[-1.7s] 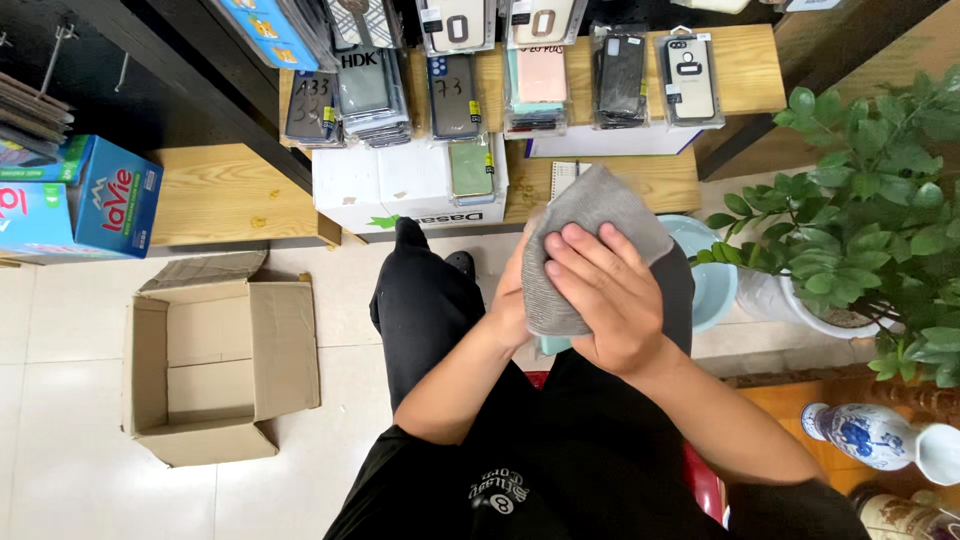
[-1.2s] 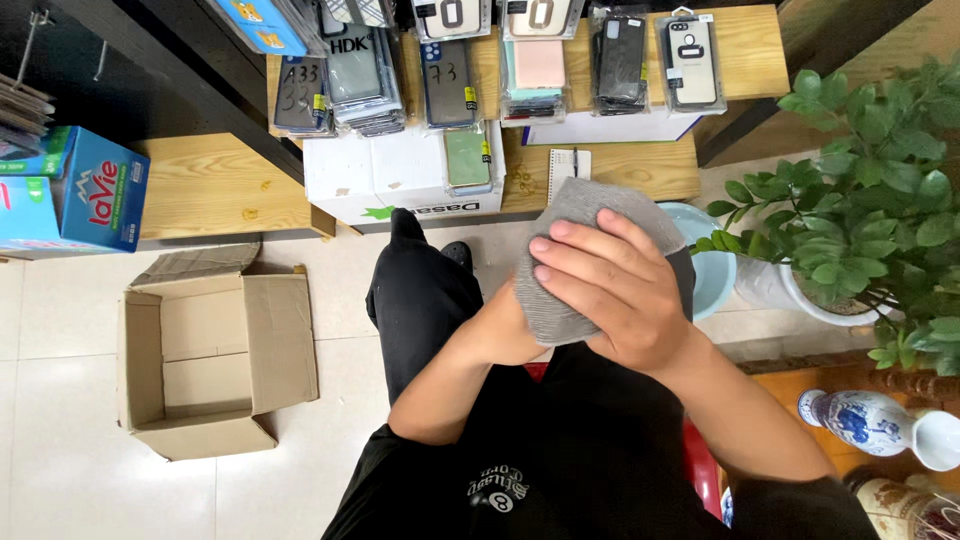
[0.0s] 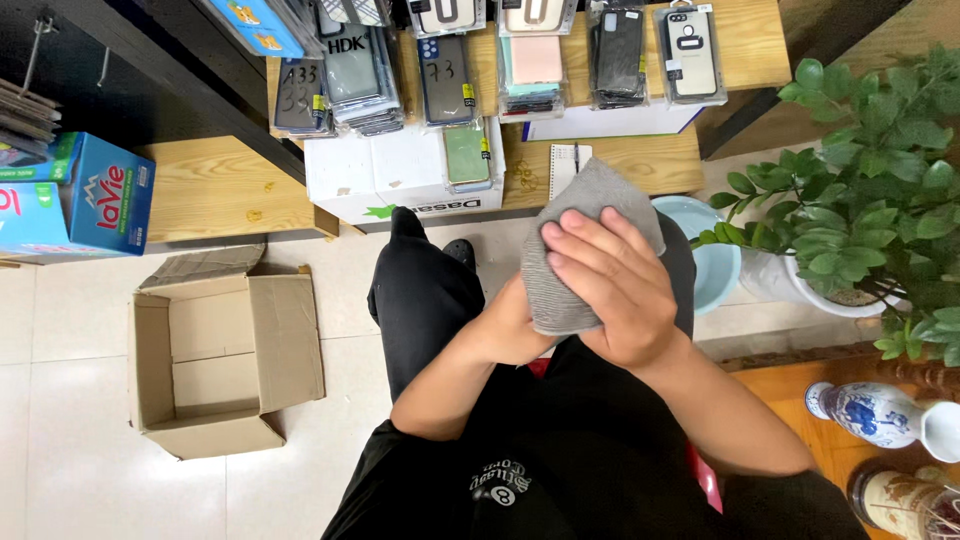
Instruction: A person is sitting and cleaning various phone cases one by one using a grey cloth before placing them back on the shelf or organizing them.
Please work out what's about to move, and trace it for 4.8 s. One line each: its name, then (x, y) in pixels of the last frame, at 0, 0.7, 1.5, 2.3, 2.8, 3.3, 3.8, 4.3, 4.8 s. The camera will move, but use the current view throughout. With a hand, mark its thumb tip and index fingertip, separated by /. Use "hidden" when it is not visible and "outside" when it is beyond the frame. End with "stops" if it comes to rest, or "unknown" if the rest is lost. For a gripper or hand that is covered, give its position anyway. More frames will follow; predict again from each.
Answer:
grey cloth: (590, 240) (648, 260) (663, 301) (634, 359) (637, 359) (662, 330) (634, 321) (638, 325) (644, 329)
mint A33 phone case in plastic sleeve: hidden (560, 310) (577, 280) (562, 275) (554, 268) (590, 308) (576, 308) (579, 306) (596, 286)
left hand: (574, 295)/(587, 216) (574, 321)/(566, 208) (572, 285)/(600, 264) (593, 306)/(616, 298) (594, 302)/(610, 297) (589, 322)/(619, 295) (572, 303)/(586, 302) (565, 300)/(585, 299) (576, 306)/(588, 294)
right hand: (571, 295)/(548, 258) (670, 245)/(653, 233) (638, 294)/(645, 254) (620, 300)/(627, 320) (616, 316)/(628, 321) (616, 292)/(632, 287) (591, 291)/(602, 283) (588, 296)/(602, 291) (607, 283)/(604, 293)

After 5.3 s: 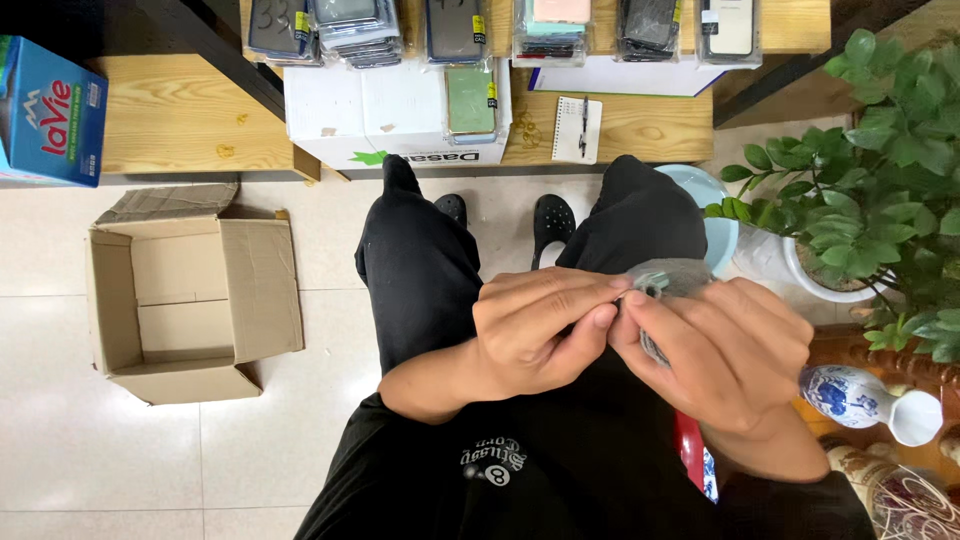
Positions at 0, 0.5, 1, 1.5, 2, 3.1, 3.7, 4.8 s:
grey cloth: (663, 327) (654, 329) (671, 334) (664, 340) (647, 321) (622, 330) stops
mint A33 phone case in plastic sleeve: (638, 285) (632, 288) (630, 286) (627, 282) (629, 285) (563, 269) (560, 291) (567, 281)
left hand: (607, 304)/(623, 290) (603, 299)/(620, 285) (599, 300)/(614, 289) (605, 309)/(614, 294) (601, 302)/(612, 289) (550, 191)/(558, 187) (561, 183)/(556, 217) (577, 188)/(576, 205)
right hand: (626, 292)/(633, 300) (633, 294)/(634, 303) (628, 290)/(641, 289) (639, 287)/(640, 308) (610, 306)/(620, 300) (603, 245)/(598, 255) (597, 268)/(597, 290) (601, 264)/(616, 296)

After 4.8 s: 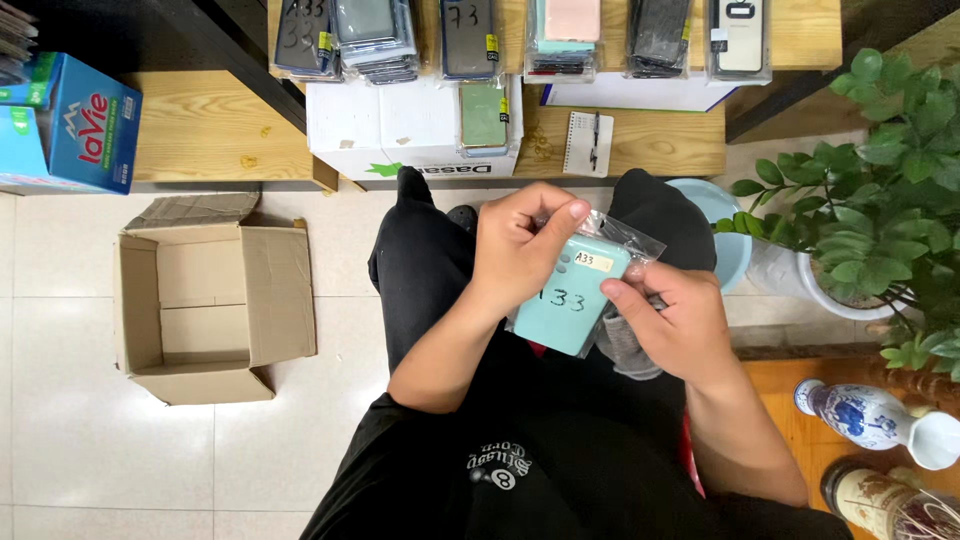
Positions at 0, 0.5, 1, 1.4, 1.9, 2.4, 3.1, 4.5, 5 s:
left hand: (585, 199)/(583, 215) (575, 199)/(573, 237) (595, 208)/(590, 228) (577, 190)/(580, 220) (596, 197)/(591, 218) (572, 190)/(578, 215) (599, 235)/(593, 197) (579, 202)/(588, 183) (574, 191)/(584, 179)

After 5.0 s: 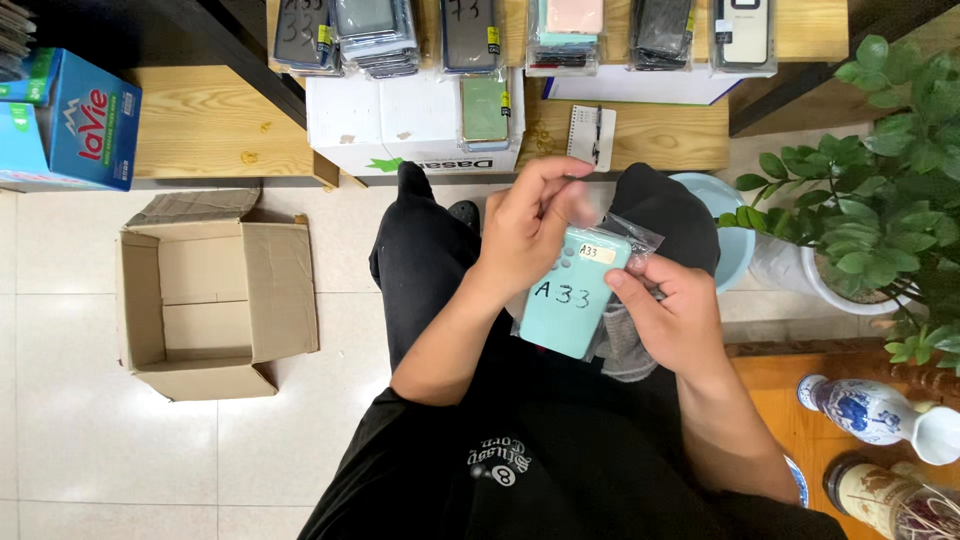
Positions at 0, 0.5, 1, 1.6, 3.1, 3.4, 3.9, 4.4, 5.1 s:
left hand: (577, 186)/(586, 173) (595, 199)/(607, 178) (572, 184)/(581, 151) (579, 186)/(589, 172) (545, 168)/(566, 144) (590, 201)/(590, 207) (584, 175)/(581, 199) (567, 173)/(583, 193) (580, 178)/(567, 213)

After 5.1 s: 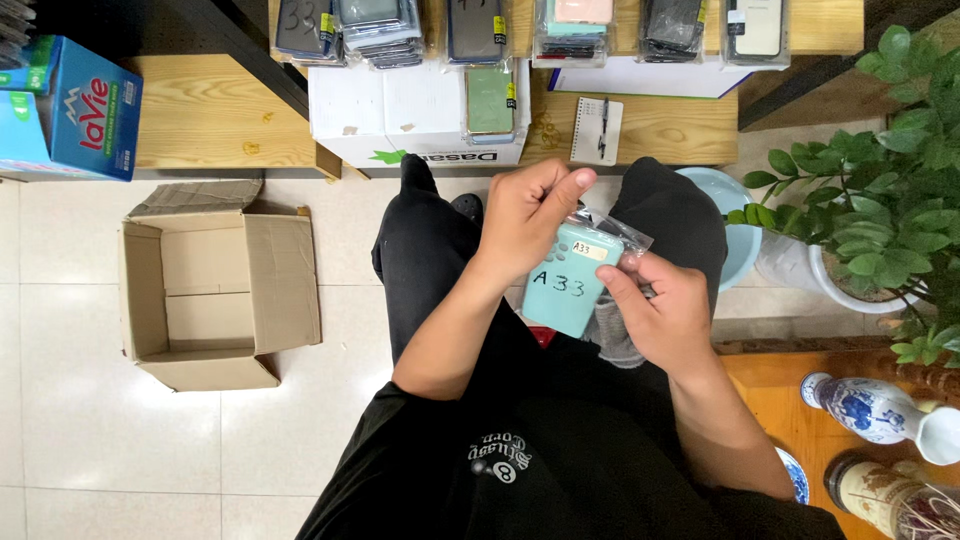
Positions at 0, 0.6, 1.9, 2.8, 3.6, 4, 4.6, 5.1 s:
left hand: (587, 172)/(573, 209) (595, 193)/(588, 205) (569, 176)/(578, 149) (600, 184)/(601, 195) (592, 200)/(591, 204) (582, 172)/(588, 203) (596, 200)/(594, 194) (582, 166)/(582, 198)
right hand: (609, 267)/(612, 287) (614, 257)/(618, 281) (621, 255)/(620, 268) (611, 265)/(618, 280) (623, 262)/(625, 279) (615, 263)/(616, 274) (618, 255)/(617, 272) (603, 258)/(606, 270)

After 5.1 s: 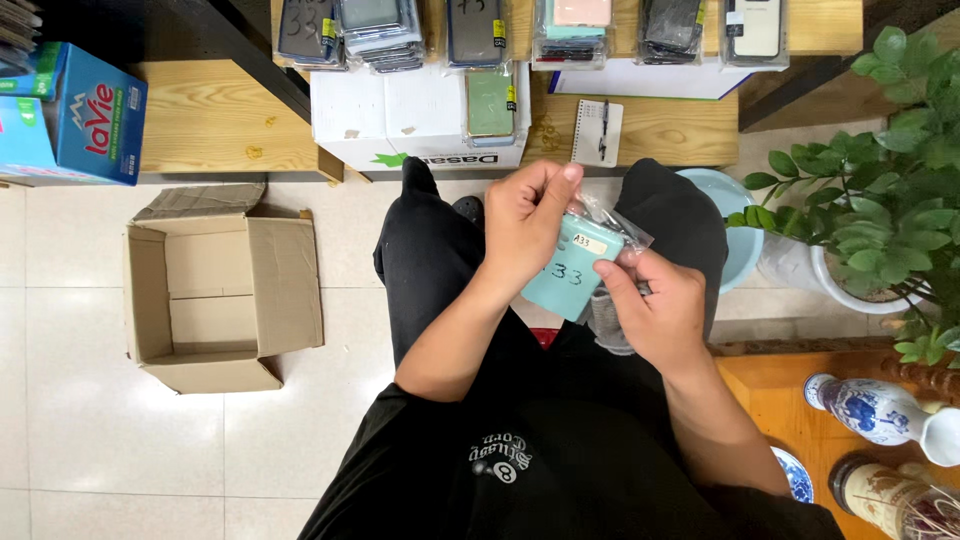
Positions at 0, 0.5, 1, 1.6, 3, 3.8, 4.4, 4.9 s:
grey cloth: (610, 322) (620, 330) (633, 321) (648, 288) (667, 208) (635, 183) (709, 184) (571, 268)
mint A33 phone case in plastic sleeve: (574, 266) (581, 271) (593, 258) (576, 201) (611, 251) (586, 293) (583, 239) (542, 205)
left hand: (581, 167)/(582, 199) (591, 200)/(593, 175) (590, 165)/(581, 128) (582, 189)/(579, 88) (608, 264)/(632, 168) (605, 257)/(618, 193) (584, 237)/(575, 135) (528, 174)/(508, 94)
right hand: (603, 258)/(606, 270) (615, 253)/(617, 269) (622, 233)/(624, 248) (633, 271)/(645, 242) (697, 207)/(688, 174) (583, 258)/(588, 194) (755, 176)/(744, 144) (571, 269)/(563, 251)

